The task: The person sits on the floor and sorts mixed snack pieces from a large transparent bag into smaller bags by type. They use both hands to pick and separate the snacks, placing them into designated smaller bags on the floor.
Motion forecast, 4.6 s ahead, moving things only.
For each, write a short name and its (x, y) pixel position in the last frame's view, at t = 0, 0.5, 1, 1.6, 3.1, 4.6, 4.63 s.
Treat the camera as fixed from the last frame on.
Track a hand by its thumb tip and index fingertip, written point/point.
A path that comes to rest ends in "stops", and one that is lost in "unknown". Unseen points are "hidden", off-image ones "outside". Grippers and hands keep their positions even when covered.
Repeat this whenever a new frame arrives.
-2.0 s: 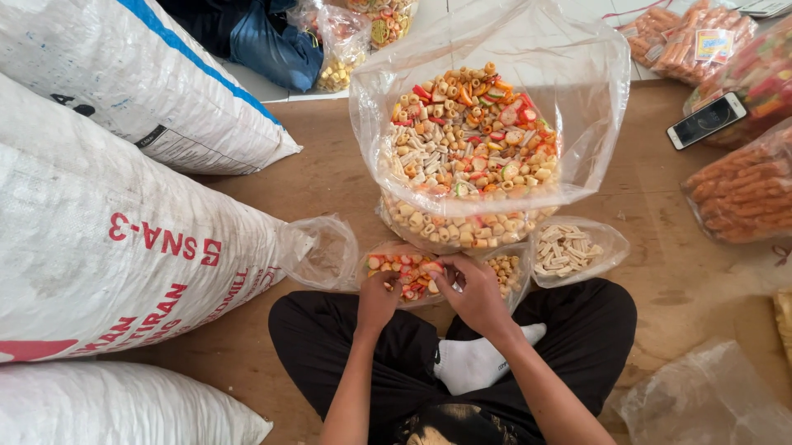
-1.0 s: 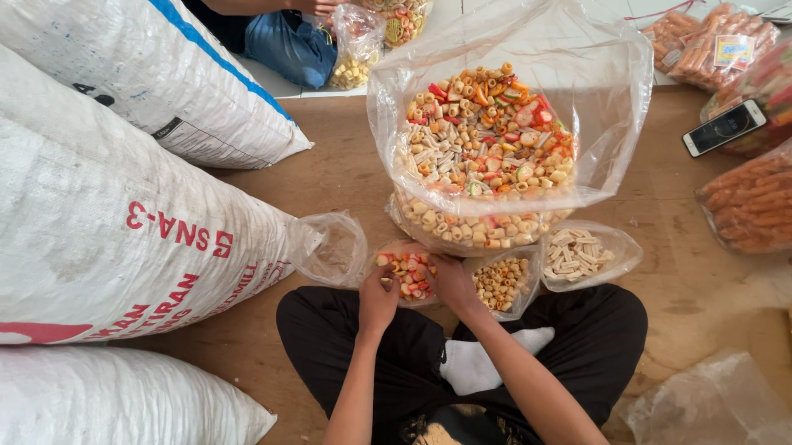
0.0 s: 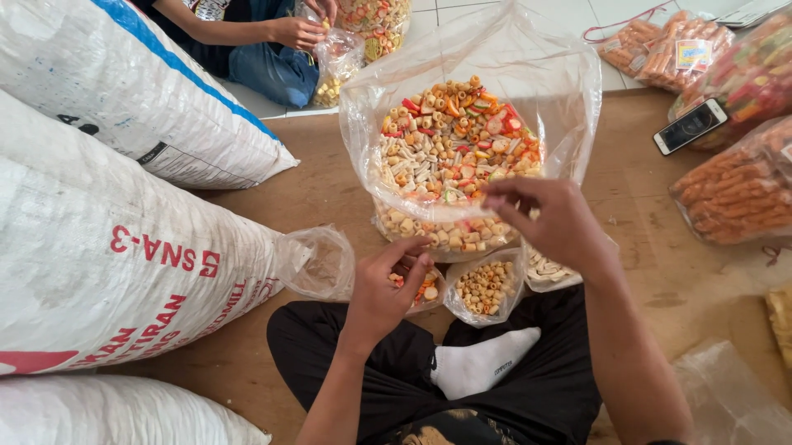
left hand: (426, 256)/(431, 239) (452, 220)/(461, 201) (458, 150)/(462, 142) (451, 140)/(455, 134) (389, 283)/(389, 277) (433, 181)/(438, 172) (432, 183)/(437, 175)
right hand: (489, 205)/(480, 193) (469, 176)/(470, 168) (485, 131)/(487, 132) (493, 130)/(494, 125) (411, 292)/(406, 279) (468, 187)/(464, 184) (468, 186)/(465, 183)

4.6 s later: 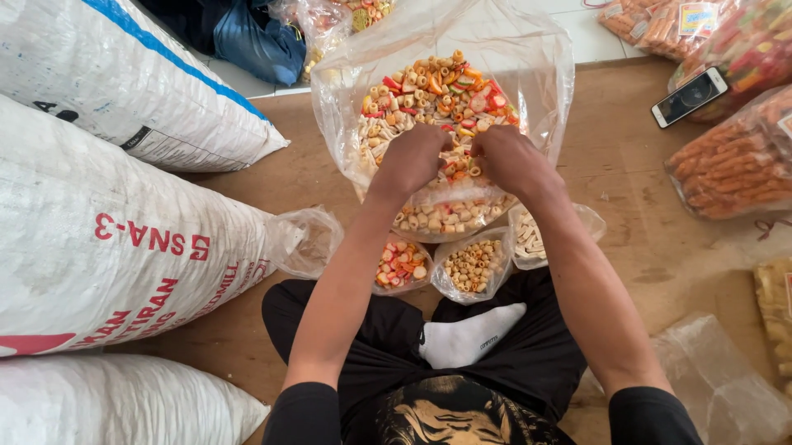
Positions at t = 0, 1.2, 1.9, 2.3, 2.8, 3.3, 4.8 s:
green-edged snack piece: hidden (481, 157) (448, 176) (385, 254) hidden hidden hidden
left hand: (442, 165)/(447, 157) (449, 172)/(456, 174) (408, 203)/(407, 197) (388, 260)/(389, 247) (379, 252)/(378, 252) (387, 265)/(386, 263) (504, 101)/(498, 113)
right hand: (480, 168)/(477, 165) (483, 161)/(484, 153) (450, 184)/(450, 179) (395, 254)/(392, 248) (401, 263)/(403, 264) (403, 265)/(404, 262) (505, 129)/(508, 131)

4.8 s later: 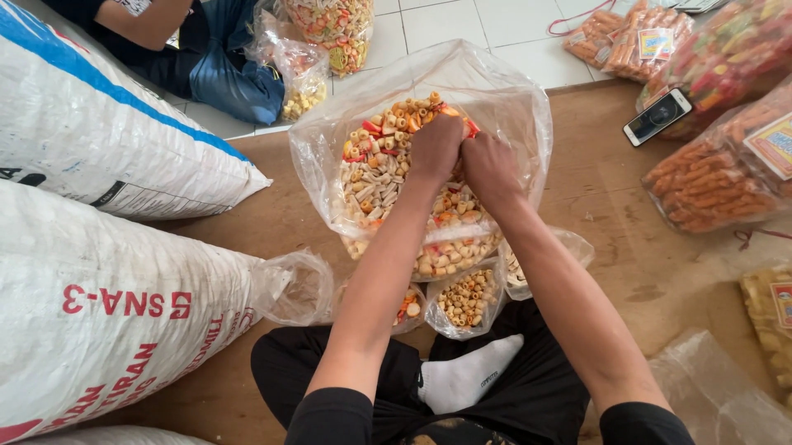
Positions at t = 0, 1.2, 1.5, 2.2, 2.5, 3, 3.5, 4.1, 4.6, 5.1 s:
orange-edged snack piece: hidden (458, 186) (417, 307) hidden hidden hidden hidden hidden hidden hidden
red-edged snack piece: hidden (415, 182) (345, 313) hidden hidden hidden hidden hidden hidden hidden
left hand: (463, 136)/(459, 146) (424, 189)/(407, 191) (352, 313)/(341, 308) (366, 307)/(365, 305) (364, 311)/(365, 308) (370, 314)/(366, 303) (416, 308)/(427, 299) (396, 182)/(399, 180) (396, 179)/(399, 178) (398, 174)/(397, 171)
right hand: (468, 161)/(471, 162) (459, 194)/(457, 184) (417, 312)/(406, 303) (395, 319)/(392, 309) (397, 307)/(393, 299) (394, 324)/(385, 313) (432, 248)/(423, 238) (423, 184)/(421, 183) (413, 187)/(417, 184) (414, 177)/(422, 176)

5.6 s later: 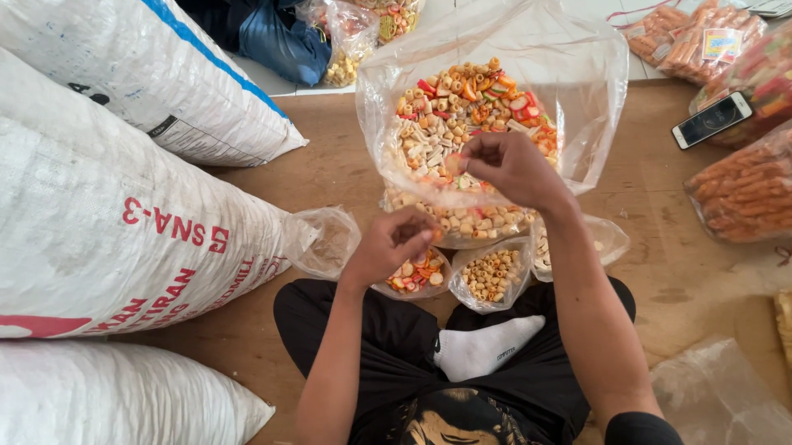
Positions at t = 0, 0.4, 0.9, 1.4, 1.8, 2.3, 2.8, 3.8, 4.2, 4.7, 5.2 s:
red-edged snack piece: (455, 163) (405, 276) hidden hidden hidden hidden hidden hidden hidden hidden hidden
left hand: (430, 235)/(437, 228) (385, 269)/(384, 264) (392, 270)/(392, 265) (415, 229)/(416, 222) (470, 109)/(476, 105) (468, 87)/(471, 89) (456, 127)/(453, 120) (377, 270)/(377, 266) (384, 275)/(384, 268) (395, 286)/(397, 276) (468, 248)/(472, 235)
right hand: (468, 169)/(461, 167) (410, 281)/(410, 277) (416, 280)/(418, 276) (421, 282)/(411, 272) (491, 126)/(493, 123) (488, 125)/(491, 118) (471, 119)/(476, 109) (428, 295)/(422, 291) (421, 292)/(419, 279) (424, 293)/(418, 278) (494, 258)/(492, 243)

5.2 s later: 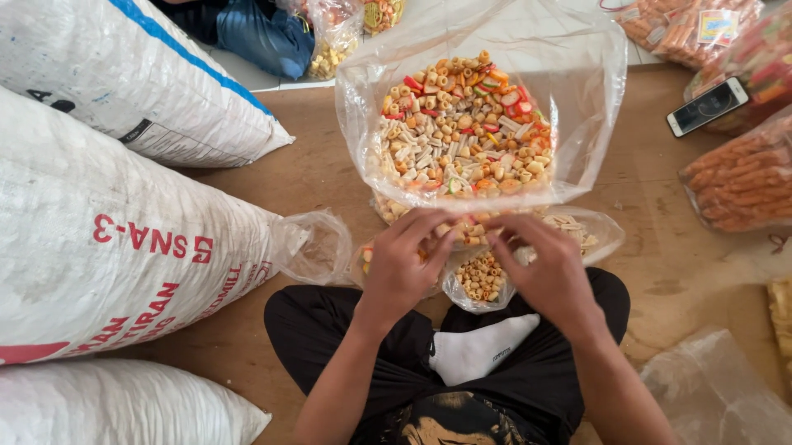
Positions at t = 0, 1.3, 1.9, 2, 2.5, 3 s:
orange-edged snack piece: hidden hidden (541, 109) (542, 110) (538, 112) (508, 128)
red-edged snack piece: hidden hidden hidden hidden (520, 124) (452, 157)
left hand: (458, 234)/(462, 220) (482, 112)/(492, 110) (517, 150)/(522, 144) (518, 149)/(522, 144) (523, 143)/(520, 138) (462, 166)/(452, 153)
right hand: (486, 242)/(483, 228) (547, 109)/(544, 101) (541, 115)/(542, 106) (540, 114)/(541, 105) (535, 117)/(536, 104) (508, 134)/(511, 118)

